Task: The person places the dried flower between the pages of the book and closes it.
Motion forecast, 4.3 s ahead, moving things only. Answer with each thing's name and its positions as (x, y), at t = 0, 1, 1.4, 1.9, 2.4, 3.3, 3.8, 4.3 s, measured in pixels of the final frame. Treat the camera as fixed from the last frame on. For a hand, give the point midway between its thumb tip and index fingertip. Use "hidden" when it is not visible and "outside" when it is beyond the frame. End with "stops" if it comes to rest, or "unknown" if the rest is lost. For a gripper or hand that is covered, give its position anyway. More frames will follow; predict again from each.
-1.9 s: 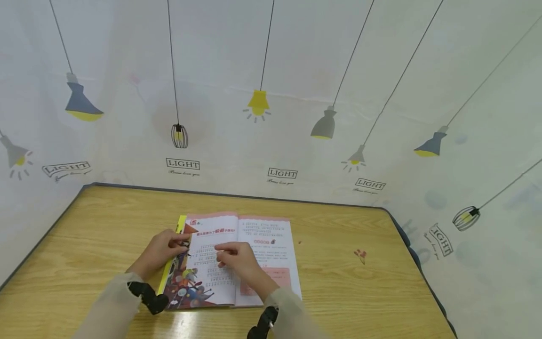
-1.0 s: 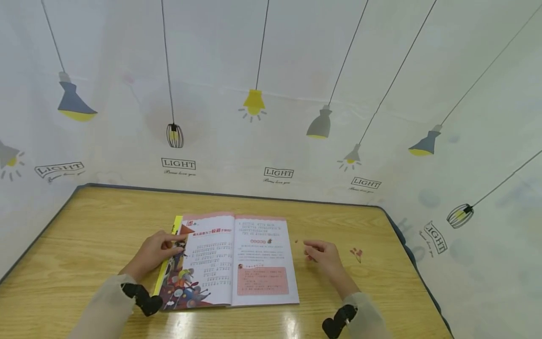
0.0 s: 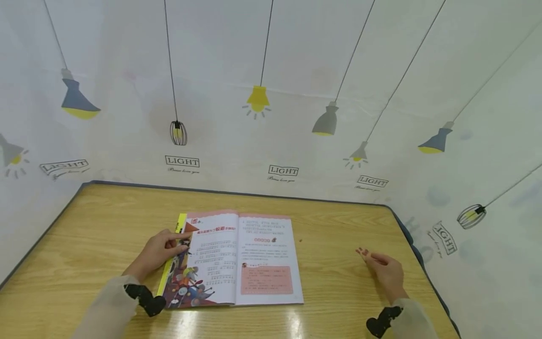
dried red flower sprig: (362, 252) (362, 252) (362, 252) (362, 252) (359, 253) (334, 242) (312, 240) (289, 239)
right hand: (364, 251) (363, 253) (363, 254) (361, 256) (362, 256) (337, 246) (315, 244) (292, 244)

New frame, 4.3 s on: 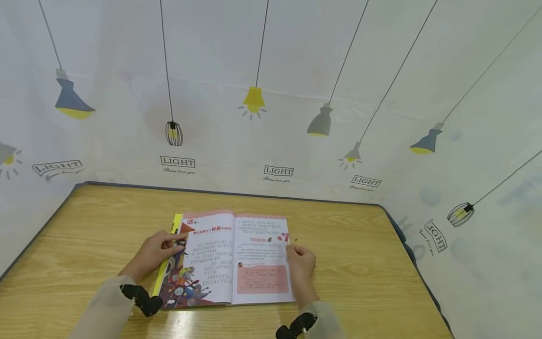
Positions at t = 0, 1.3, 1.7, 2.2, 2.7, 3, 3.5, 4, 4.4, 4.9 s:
dried red flower sprig: (285, 238) (267, 243) stops
left hand: (190, 236) (190, 236) (190, 236) (190, 237) (189, 236) (184, 237) (182, 243) (180, 242) (179, 239) (179, 236)
right hand: (288, 243) (272, 247) (282, 240) (288, 243) stops

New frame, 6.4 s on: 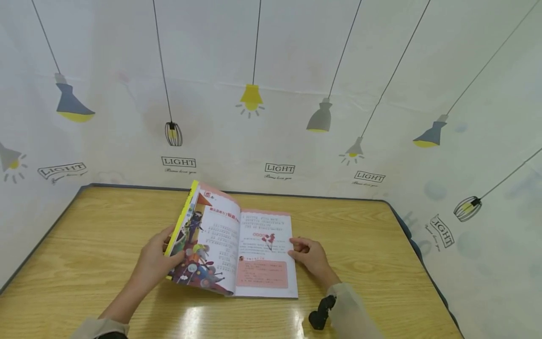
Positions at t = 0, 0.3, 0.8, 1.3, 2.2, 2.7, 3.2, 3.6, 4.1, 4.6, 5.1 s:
yellow children's book: (235, 250) (239, 248) (250, 248) (257, 251) (261, 246) stops
left hand: (186, 234) (192, 234) (213, 242) (233, 244) (263, 250) (273, 254) (281, 257) (288, 264) (264, 278) (250, 279) (251, 279)
right hand: (290, 242) (290, 242) (290, 243) (290, 243) (290, 243) (292, 236) (289, 213) (286, 219) (289, 226) (290, 232) (290, 234)

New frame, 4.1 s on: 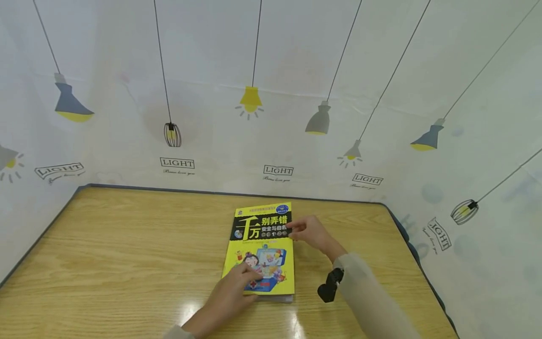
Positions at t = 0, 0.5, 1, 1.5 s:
left hand: (262, 280) (248, 281) (249, 281) (250, 277)

